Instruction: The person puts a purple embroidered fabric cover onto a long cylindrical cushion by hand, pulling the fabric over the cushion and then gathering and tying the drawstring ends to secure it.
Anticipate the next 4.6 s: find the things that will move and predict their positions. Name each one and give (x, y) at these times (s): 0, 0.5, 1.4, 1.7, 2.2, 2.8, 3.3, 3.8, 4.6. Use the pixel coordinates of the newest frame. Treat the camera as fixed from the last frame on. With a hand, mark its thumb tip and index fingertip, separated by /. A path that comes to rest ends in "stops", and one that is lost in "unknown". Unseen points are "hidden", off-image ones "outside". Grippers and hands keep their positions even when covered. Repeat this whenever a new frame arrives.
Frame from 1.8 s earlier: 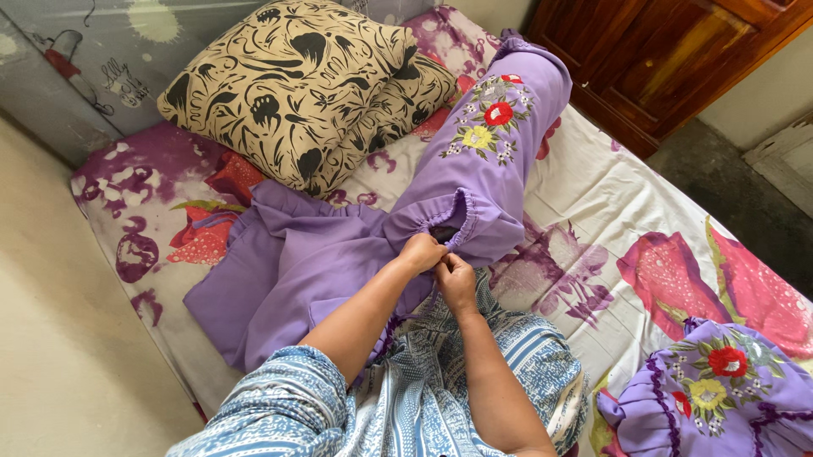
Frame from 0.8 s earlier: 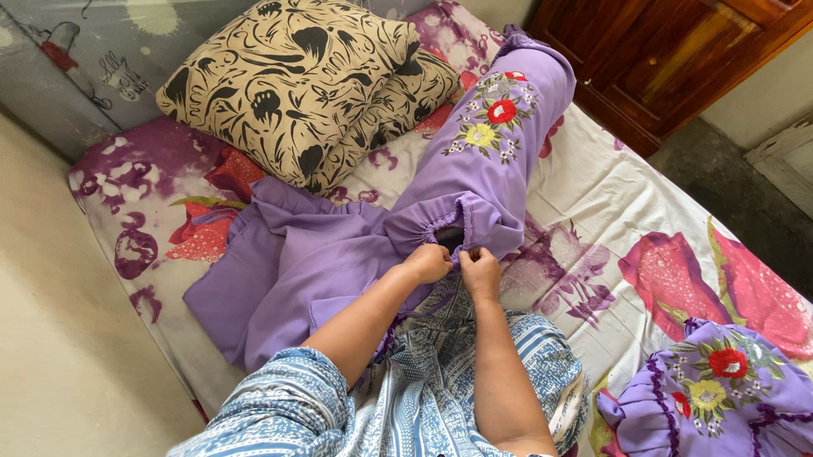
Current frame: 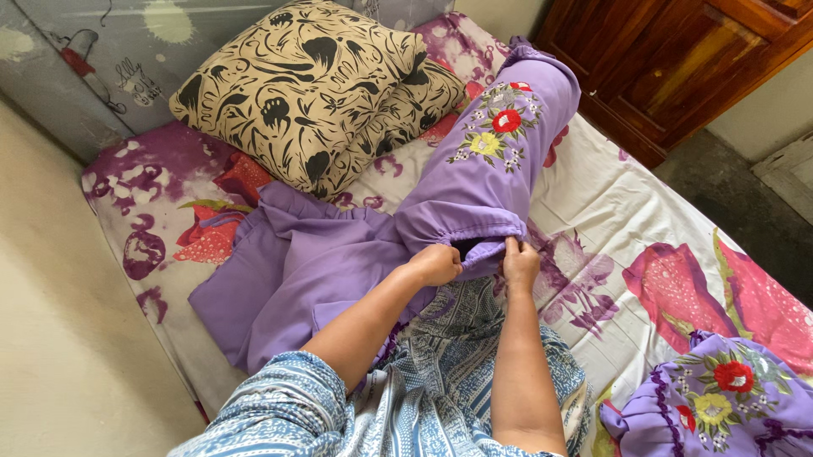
left hand: (460, 271)/(457, 269) (457, 262)/(451, 261) (456, 274)/(450, 271) (457, 271)/(454, 270) (438, 259)/(434, 259) (446, 237)/(434, 232) (446, 212)/(441, 206) (435, 251)/(434, 223) (457, 202)/(450, 200)
right hand: (509, 234)/(504, 250) (467, 243)/(469, 262) (474, 245)/(472, 259) (483, 242)/(472, 261) (444, 254)/(444, 260) (440, 252)/(438, 260) (440, 253)/(437, 265) (431, 262)/(430, 271) (436, 262)/(433, 278)

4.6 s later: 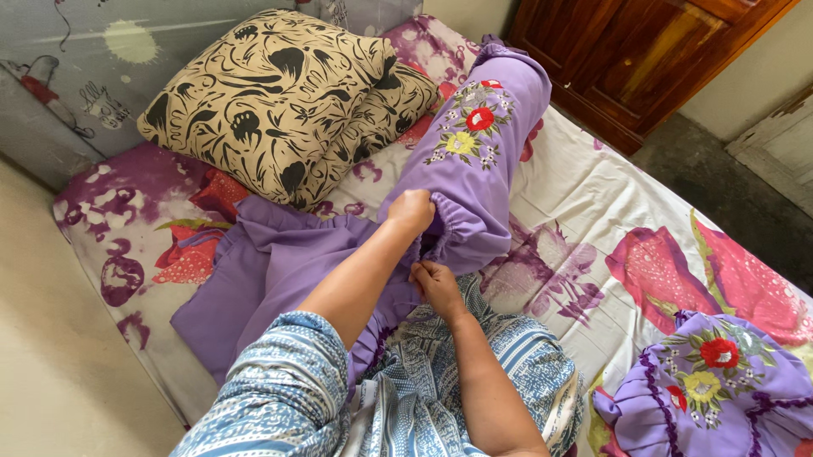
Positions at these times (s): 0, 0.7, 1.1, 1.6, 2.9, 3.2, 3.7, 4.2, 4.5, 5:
left hand: (433, 203)/(426, 202) (427, 245)/(412, 255) (423, 245)/(411, 252) (425, 261)/(418, 263) (445, 266)/(432, 277) (452, 270)/(439, 279) (434, 256)/(422, 270) (433, 264)/(426, 266) (424, 256)/(421, 256) (424, 254)/(420, 253)
right hand: (414, 265)/(413, 282) (411, 269)/(405, 277) (403, 275)/(398, 282) (436, 256)/(457, 258) (455, 251)/(447, 259) (473, 245)/(466, 251) (467, 243)/(480, 248) (448, 258)/(456, 248) (463, 253)/(471, 237) (439, 253)/(438, 244)

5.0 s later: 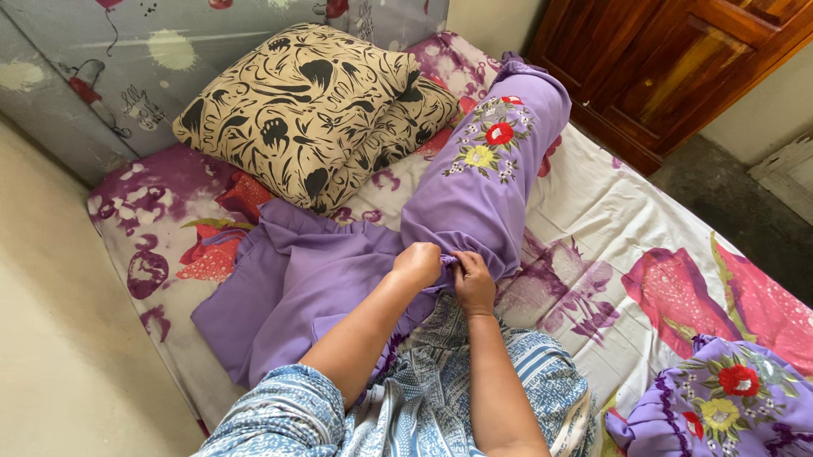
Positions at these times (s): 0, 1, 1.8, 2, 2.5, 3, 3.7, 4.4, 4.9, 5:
left hand: (439, 262)/(435, 260) (442, 260)/(440, 257) (433, 264)/(431, 260) (442, 272)/(436, 267) (453, 284)/(448, 293) (452, 264)/(451, 273) (457, 283)/(454, 292) (447, 266)/(443, 267) (446, 259)/(433, 246) (445, 260)/(441, 252)
right hand: (455, 262)/(454, 252) (443, 261)/(444, 248) (465, 271)/(492, 261) (469, 270)/(482, 264) (473, 257)/(483, 252) (458, 256)/(457, 273) (474, 257)/(469, 269) (456, 257)/(452, 270) (455, 256)/(472, 263) (457, 257)/(478, 257)

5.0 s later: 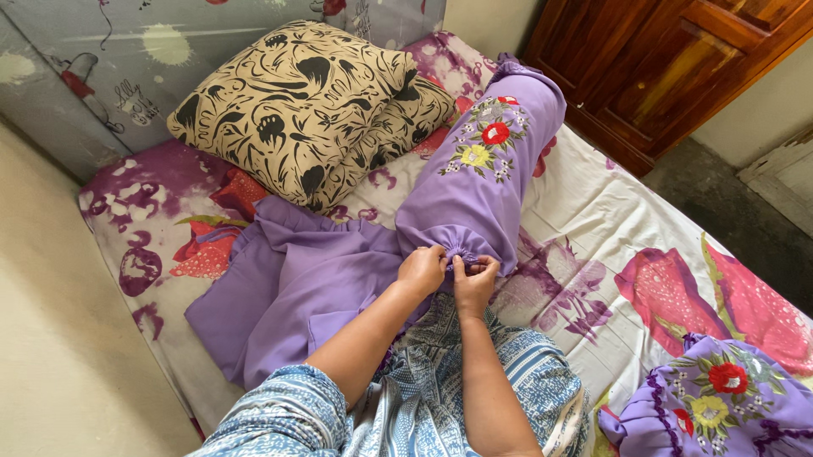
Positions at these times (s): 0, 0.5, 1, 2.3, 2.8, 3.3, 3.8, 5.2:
left hand: (446, 260)/(441, 252) (444, 266)/(448, 250) (448, 258)/(443, 247) (459, 257)/(448, 254) (448, 254)/(446, 251) (451, 256)/(446, 252) (442, 240)/(438, 237) (432, 237)/(428, 235)
right hand: (457, 257)/(478, 258) (454, 264)/(458, 258) (454, 263)/(464, 249) (470, 260)/(472, 250) (453, 261)/(455, 252) (460, 258)/(461, 249) (435, 270)/(447, 255) (452, 267)/(450, 260)

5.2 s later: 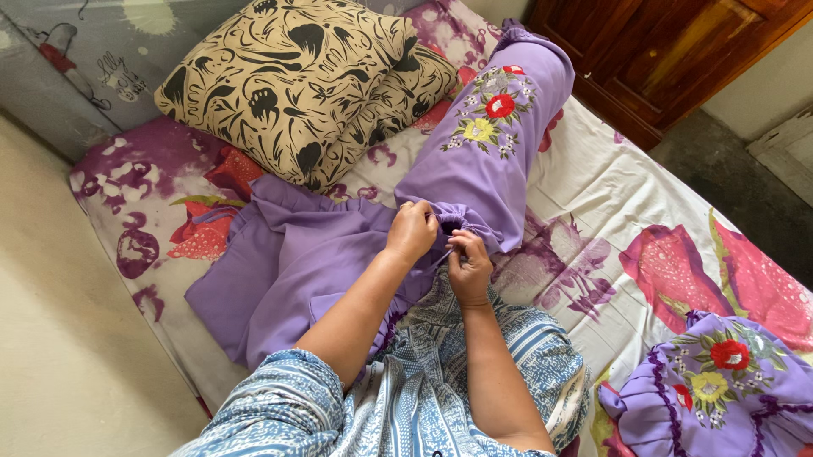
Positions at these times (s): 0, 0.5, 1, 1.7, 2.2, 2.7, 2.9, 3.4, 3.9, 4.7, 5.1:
left hand: (434, 215)/(429, 213) (445, 230)/(441, 230) (446, 241)/(453, 239) (455, 238)/(456, 232) (459, 242)/(459, 237) (458, 240)/(458, 232) (455, 238)/(454, 231) (447, 243)/(443, 240) (447, 256)/(445, 254) (481, 185)/(495, 172) (476, 235)/(478, 216)
right hand: (454, 245)/(452, 238) (443, 243)/(450, 236) (455, 241)/(457, 237) (459, 241)/(464, 231) (468, 244)/(465, 234) (493, 230)/(501, 223) (528, 220)/(533, 217) (560, 220)/(565, 215) (554, 228)/(564, 226) (470, 218)/(467, 206) (478, 207)/(473, 209)

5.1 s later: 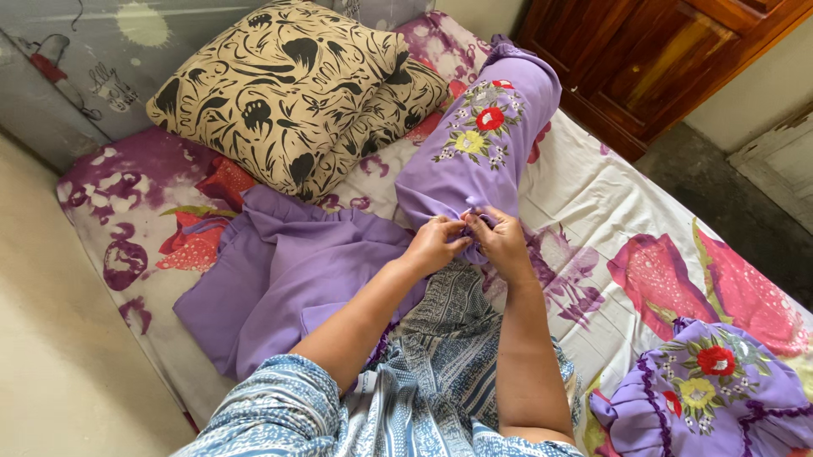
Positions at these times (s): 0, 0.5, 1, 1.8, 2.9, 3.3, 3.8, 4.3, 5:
left hand: (467, 242)/(469, 223) (467, 231)/(466, 239) (472, 248)/(462, 246) (447, 237)/(441, 241) (453, 244)/(449, 235) stops
right hand: (468, 215)/(463, 216) (486, 208)/(490, 191) (481, 211)/(483, 189) (472, 213)/(481, 203) (457, 238)/(457, 232) (457, 235)/(463, 235) stops

